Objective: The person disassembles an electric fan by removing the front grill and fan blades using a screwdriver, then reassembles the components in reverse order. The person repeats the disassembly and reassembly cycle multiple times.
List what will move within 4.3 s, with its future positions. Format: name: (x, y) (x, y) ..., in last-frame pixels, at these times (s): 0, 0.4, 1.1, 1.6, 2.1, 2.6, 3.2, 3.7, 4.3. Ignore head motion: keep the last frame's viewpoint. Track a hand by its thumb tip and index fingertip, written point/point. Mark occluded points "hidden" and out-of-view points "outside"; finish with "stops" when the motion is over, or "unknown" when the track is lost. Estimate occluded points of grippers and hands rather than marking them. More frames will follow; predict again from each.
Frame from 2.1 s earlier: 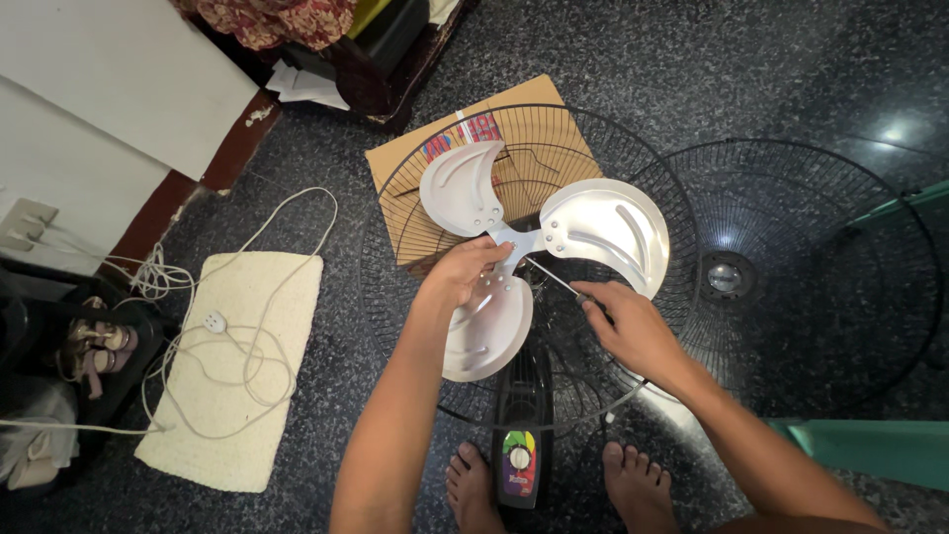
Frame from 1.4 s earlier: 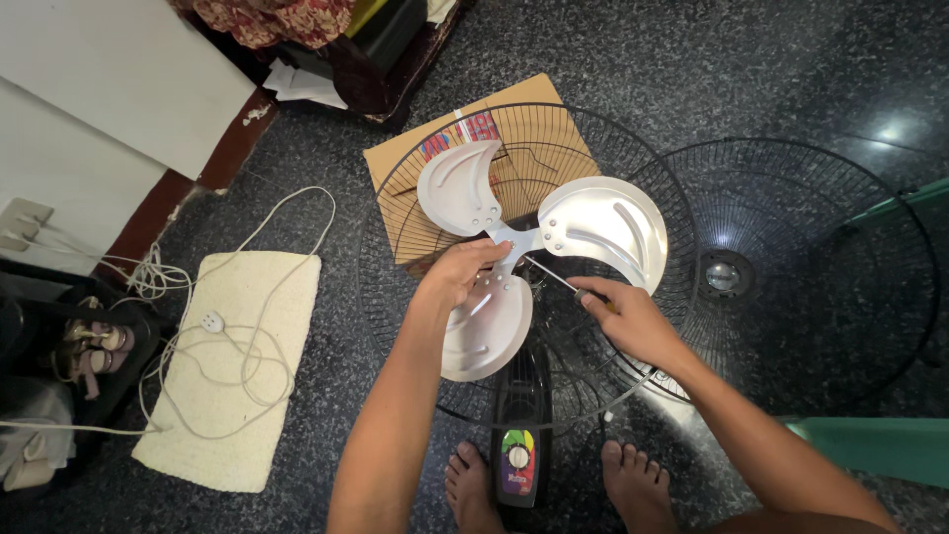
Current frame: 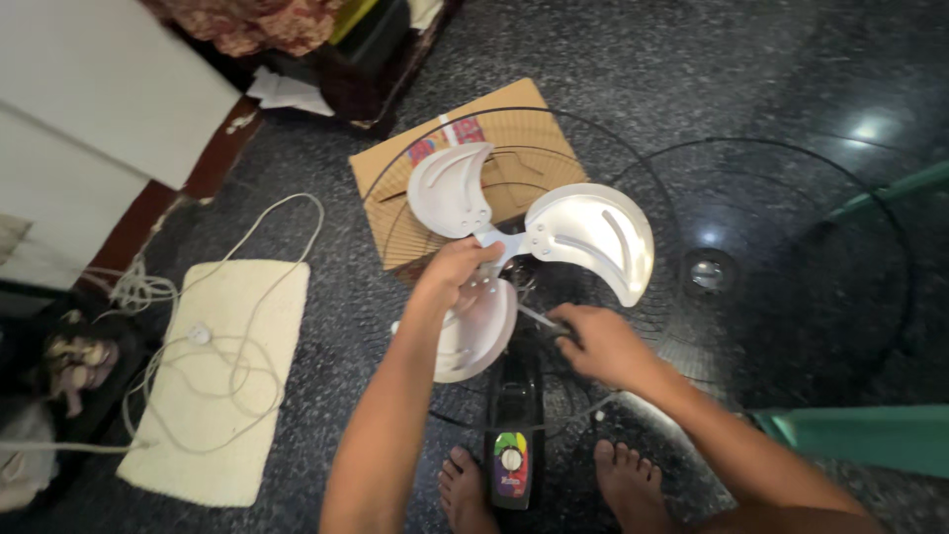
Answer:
black wire front fan grill: (733, 273) (733, 273) (721, 269) (733, 264) (750, 219) (702, 198) (547, 191) (498, 218) (485, 242)
left hand: (502, 246)/(500, 250) (503, 247)/(478, 255) (773, 294)/(754, 283) (807, 333)/(797, 305) (898, 278)/(897, 225) (577, 253)/(586, 201) (287, 305)/(342, 279) (339, 248)/(341, 295) (342, 292)/(336, 316)
right hand: (560, 343)/(552, 318) (621, 336)/(617, 317) (726, 373)/(726, 363) (740, 361)/(749, 356) (755, 334)/(816, 302) (815, 299)/(856, 272) (760, 165)/(746, 180) (661, 150)/(660, 160) (638, 188)/(634, 190)

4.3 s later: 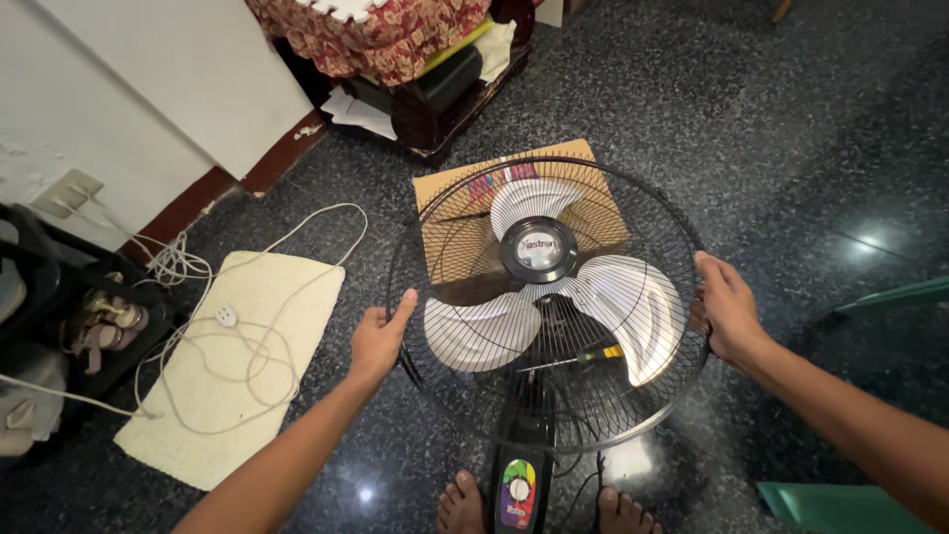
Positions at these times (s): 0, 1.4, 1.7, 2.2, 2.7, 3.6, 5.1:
left hand: (411, 298)/(394, 320) (438, 318)/(410, 344) (440, 321)/(427, 334) (583, 475)/(601, 465) (582, 489)/(584, 471) (418, 229)/(426, 225) (527, 167)/(520, 160)
right hand: (701, 260)/(694, 261) (709, 281)/(709, 273) (724, 337)/(712, 331) (725, 375)/(720, 369) (731, 338)/(713, 334) (680, 196)/(675, 193) (679, 205)/(674, 195)

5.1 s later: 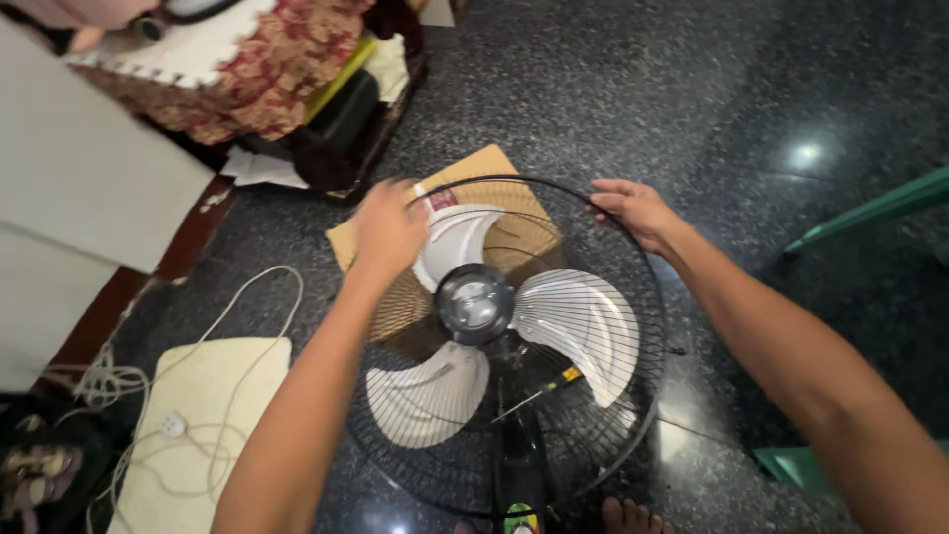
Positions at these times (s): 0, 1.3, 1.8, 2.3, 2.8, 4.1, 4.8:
black wire front fan grill: (483, 326) (489, 319) (488, 317) (484, 322) (482, 323) (462, 334) (468, 335)
left hand: (421, 208)/(414, 199) (593, 167)/(578, 180) (640, 260)/(635, 216) (648, 432)/(659, 356) (644, 450)/(657, 370) (529, 508)/(516, 494) (550, 500)/(523, 505)
right hand: (597, 197)/(591, 185) (602, 202)/(583, 189) (705, 358)/(673, 346) (688, 352)/(652, 352) (666, 328)/(641, 347) (593, 493)/(497, 440) (603, 484)/(504, 456)

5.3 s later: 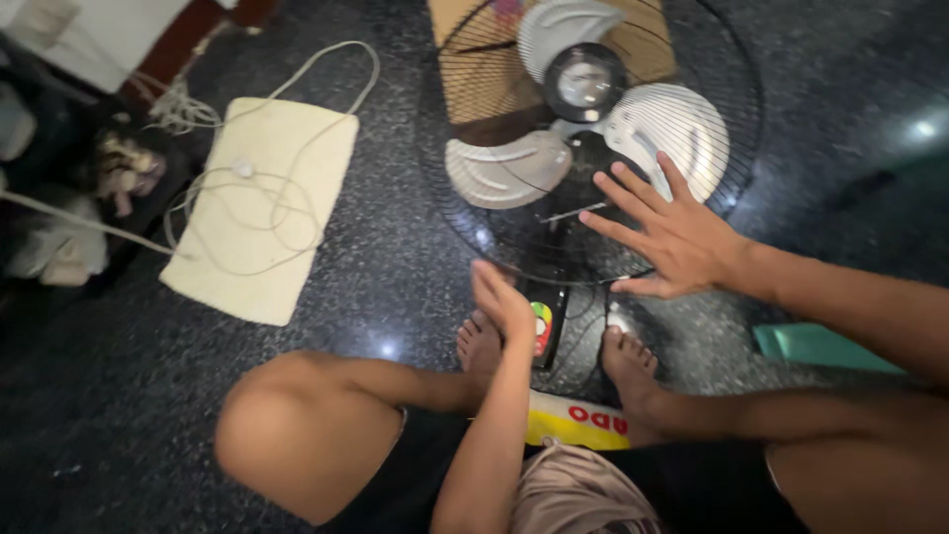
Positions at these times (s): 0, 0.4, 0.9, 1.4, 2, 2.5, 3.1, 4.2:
black wire front fan grill: (587, 107) (584, 114) (583, 94) (588, 101) (575, 116) (576, 118) (583, 114) (584, 132)
left hand: (481, 260)/(496, 260) (416, 209)/(449, 191) (424, 205)/(449, 180) (431, 204)/(447, 188) (407, 57)/(403, 44) (410, 57)/(416, 80) (546, 15)/outside outside
right hand: (613, 289)/(576, 219) (484, 221)/(472, 151) (477, 203)/(460, 136) (473, 196)/(458, 137) (503, 119)/(492, 51) (501, 118)/(492, 52) (560, 49)/(555, 41) (760, 2)/outside

